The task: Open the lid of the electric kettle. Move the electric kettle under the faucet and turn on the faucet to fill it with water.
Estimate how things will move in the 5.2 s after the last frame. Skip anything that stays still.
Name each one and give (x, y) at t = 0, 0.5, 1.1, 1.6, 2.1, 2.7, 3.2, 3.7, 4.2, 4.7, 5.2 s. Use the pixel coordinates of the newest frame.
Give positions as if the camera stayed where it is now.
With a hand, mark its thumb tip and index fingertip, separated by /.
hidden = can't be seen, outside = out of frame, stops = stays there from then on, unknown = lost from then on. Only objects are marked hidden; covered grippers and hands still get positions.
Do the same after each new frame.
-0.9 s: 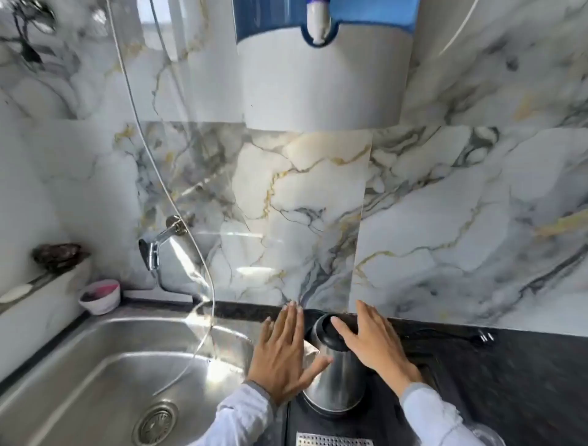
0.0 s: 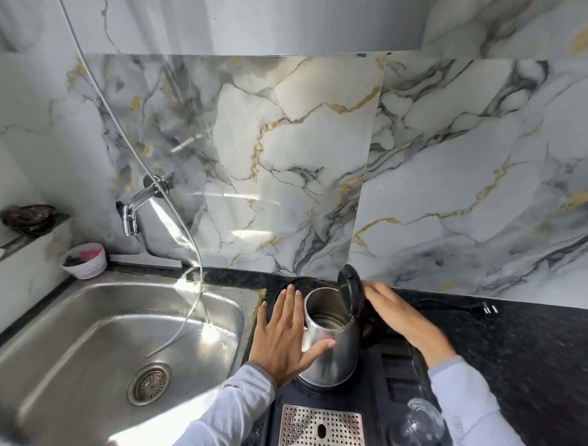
stainless steel electric kettle: (332, 345) (332, 345) (330, 344) (259, 329) (151, 308) (151, 291) (136, 283) (140, 283) (139, 283) (136, 282) (134, 282)
black kettle lid: (350, 290) (356, 289) (348, 287) (282, 264) (165, 256) (154, 241) (144, 236) stops
left hand: (331, 341)/(295, 299) (333, 340)/(296, 293) (333, 342)/(293, 298) (244, 327)/(220, 271) (107, 255)/(109, 244) (134, 222)/(125, 225) (113, 231)/(115, 223) (119, 265)/(115, 238) (116, 265)/(111, 238) (117, 265)/(111, 238) (119, 268)/(112, 239)
right hand: (354, 286)/(339, 294) (340, 316)/(349, 303) (337, 307)/(356, 302) (260, 286)/(276, 286) (146, 273)/(171, 272) (139, 258)/(164, 257) (128, 249)/(158, 252) stops

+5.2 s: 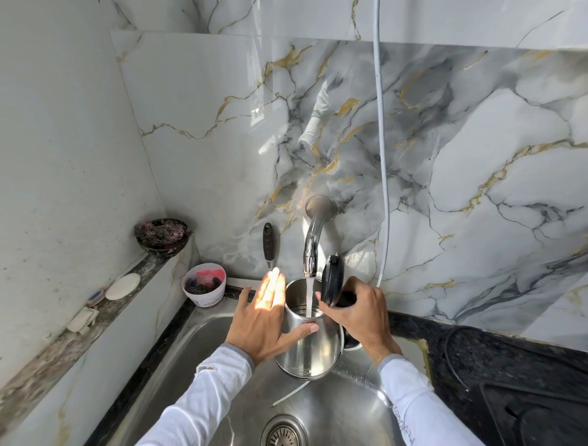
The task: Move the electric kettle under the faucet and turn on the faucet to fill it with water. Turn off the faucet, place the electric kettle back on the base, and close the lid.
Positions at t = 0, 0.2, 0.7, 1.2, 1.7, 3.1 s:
stainless steel electric kettle: (311, 337) (312, 337) (312, 332) (320, 340) (421, 395) outside
black kettle lid: (332, 280) (333, 282) (337, 278) (347, 286) (450, 324) outside
left hand: (313, 324)/(278, 276) (314, 325)/(280, 274) (311, 268)/(304, 261) (325, 278)/(300, 257) (431, 403)/(372, 310) outside
right hand: (318, 295)/(342, 300) (319, 296)/(344, 301) (324, 293)/(348, 297) (332, 301)/(356, 304) (431, 349)/(459, 352) outside

